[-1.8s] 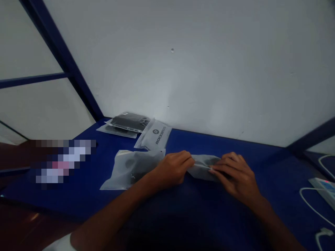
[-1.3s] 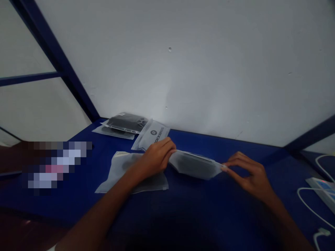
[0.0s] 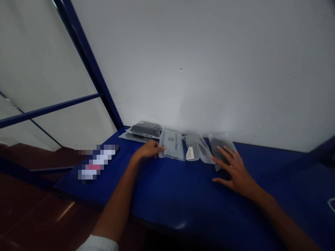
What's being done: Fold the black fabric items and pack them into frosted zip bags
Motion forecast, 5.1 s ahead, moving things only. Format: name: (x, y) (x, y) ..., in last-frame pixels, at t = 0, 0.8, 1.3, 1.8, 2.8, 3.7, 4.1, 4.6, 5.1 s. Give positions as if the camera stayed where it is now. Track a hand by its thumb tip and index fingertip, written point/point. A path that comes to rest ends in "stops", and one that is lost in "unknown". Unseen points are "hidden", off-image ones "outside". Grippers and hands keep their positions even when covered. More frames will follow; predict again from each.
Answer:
ROCKBROS frosted zip bag: (172, 144) (219, 155) (201, 194) (195, 211) (214, 164) (213, 164) (221, 185) (228, 200) (234, 211)
left hand: (166, 147)/(158, 153) (188, 157)/(194, 157) (198, 170)/(200, 165) (208, 175)/(204, 182) (201, 181)/(201, 154) (202, 176)/(199, 152) (195, 170)/(192, 167) (206, 172)/(200, 177) (211, 175)/(205, 184)
right hand: (214, 176)/(211, 157) (233, 160)/(231, 151) (214, 176)/(213, 180) (203, 181)/(209, 190) (243, 156)/(239, 158) (236, 159)/(235, 161) (238, 166)/(235, 166) (224, 175)/(218, 174) (209, 177)/(208, 179)

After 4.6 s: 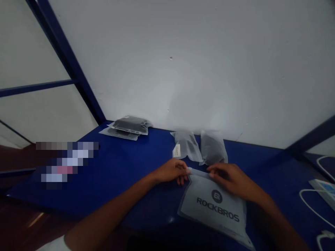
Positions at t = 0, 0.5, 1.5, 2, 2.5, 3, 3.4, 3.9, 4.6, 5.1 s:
ROCKBROS frosted zip bag: (216, 204) (221, 220) (200, 170) (207, 174) (199, 170) (177, 163) (170, 178) (157, 195) (160, 178) (163, 181)
black fabric item: hidden hidden (207, 166) (219, 173) (214, 170) (237, 146) (217, 171) (216, 169) (212, 194) (203, 197)
left hand: (194, 172)/(187, 176) (199, 175)/(193, 184) (186, 165)/(188, 165) (197, 188)/(197, 173) (183, 151)/(181, 157) (167, 142)/(164, 146) (197, 177)/(188, 157) (179, 170)/(183, 161) (175, 162)/(181, 161) (184, 167)/(192, 160)
right hand: (212, 174)/(206, 172) (196, 176)/(195, 178) (224, 164)/(220, 160) (214, 175)/(205, 171) (205, 168)/(204, 158) (236, 147)/(237, 143) (217, 162)/(214, 160) (215, 162)/(214, 160) (213, 187)/(203, 170) (197, 188)/(193, 174)

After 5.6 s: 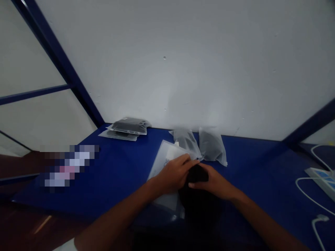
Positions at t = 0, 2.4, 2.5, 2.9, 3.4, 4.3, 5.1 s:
ROCKBROS frosted zip bag: (169, 176) (218, 158) (211, 153) (194, 148) (190, 155) (204, 200) (207, 214)
black fabric item: (200, 197) hidden (213, 157) (206, 152) (203, 163) (207, 197) (209, 211)
left hand: (189, 170)/(200, 162) (212, 186)/(208, 196) (208, 178)/(203, 191) (194, 159)/(195, 173) (188, 164)/(183, 179) (191, 162)/(188, 168) (196, 167)/(190, 176)

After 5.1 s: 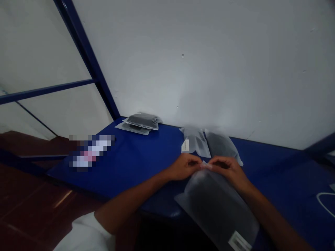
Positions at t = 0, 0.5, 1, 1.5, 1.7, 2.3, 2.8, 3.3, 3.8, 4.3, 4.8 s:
frosted zip bag with white label: (195, 141) (195, 141) (195, 141) (217, 153) (229, 179) (199, 168) (192, 173) (185, 199) (186, 199) (209, 159) (206, 155)
ROCKBROS frosted zip bag: (217, 208) (171, 140) stops
black fabric item: (217, 208) (171, 141) hidden hidden hidden hidden hidden hidden hidden hidden hidden
left hand: (206, 165)/(199, 172) (156, 119)/(152, 124) (183, 157)/(185, 156) (196, 159)/(198, 144) (203, 163)/(202, 165) (192, 147)/(189, 152) (181, 151)/(184, 154) (200, 167)/(197, 172) (203, 169)/(201, 175) (187, 145)/(184, 152) (193, 157)/(193, 154)
right hand: (207, 166)/(208, 169) (215, 159)/(213, 157) (209, 158)/(204, 148) (234, 153)/(227, 153) (233, 150)/(229, 151) (210, 160)/(205, 160) (213, 164)/(217, 171) (201, 174)/(204, 180) (198, 172)/(203, 182) (234, 148)/(231, 155) (224, 160)/(224, 152)

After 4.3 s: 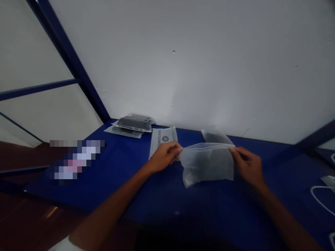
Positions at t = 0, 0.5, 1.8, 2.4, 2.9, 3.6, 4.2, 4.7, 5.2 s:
frosted zip bag with white label: (207, 163) (203, 161) (213, 163) (207, 165) (206, 157) (172, 129) (179, 131) stops
black fabric item with small logo: hidden (201, 164) (224, 163) (219, 164) (243, 145) (192, 180) (197, 164) (213, 180) (202, 172)
left hand: (183, 148)/(180, 155) (190, 160)/(190, 157) (191, 153)/(186, 145) (187, 149)/(186, 151) (182, 145)/(181, 149) (165, 138)/(159, 133) (196, 174)/(194, 155) (188, 167)/(198, 162) (185, 159)/(192, 152)
right hand: (231, 148)/(229, 155) (222, 162)/(223, 154) (216, 166)/(211, 152) (213, 167)/(213, 155) (246, 145)/(250, 142) (197, 198)/(189, 171) (210, 170)/(208, 168) (221, 163)/(218, 145) (207, 190)/(198, 181)

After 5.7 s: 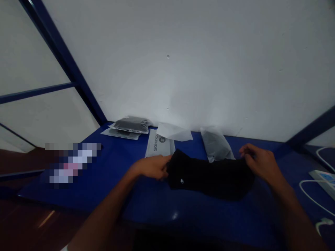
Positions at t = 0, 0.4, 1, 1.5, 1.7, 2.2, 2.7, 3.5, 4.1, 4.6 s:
black fabric item with small logo: (210, 176) (212, 178) (209, 182) (208, 182) (210, 182) (197, 184) (196, 183) (197, 172) stops
left hand: (170, 178)/(177, 170) (180, 171)/(176, 168) (195, 183)/(198, 176) (186, 182)/(183, 178) (192, 180)/(189, 180) (187, 158)/(186, 164) (191, 176)/(184, 173) (190, 159)/(181, 161) (178, 152)/(178, 140) (179, 154)/(178, 147)
right hand: (247, 155)/(240, 153) (231, 173)/(234, 167) (219, 179)/(220, 174) (223, 177)/(221, 172) (221, 174)/(218, 166) (211, 178)/(200, 168) (208, 175)/(202, 173) (208, 174)/(200, 161) (202, 169)/(200, 161) (201, 170)/(201, 160)

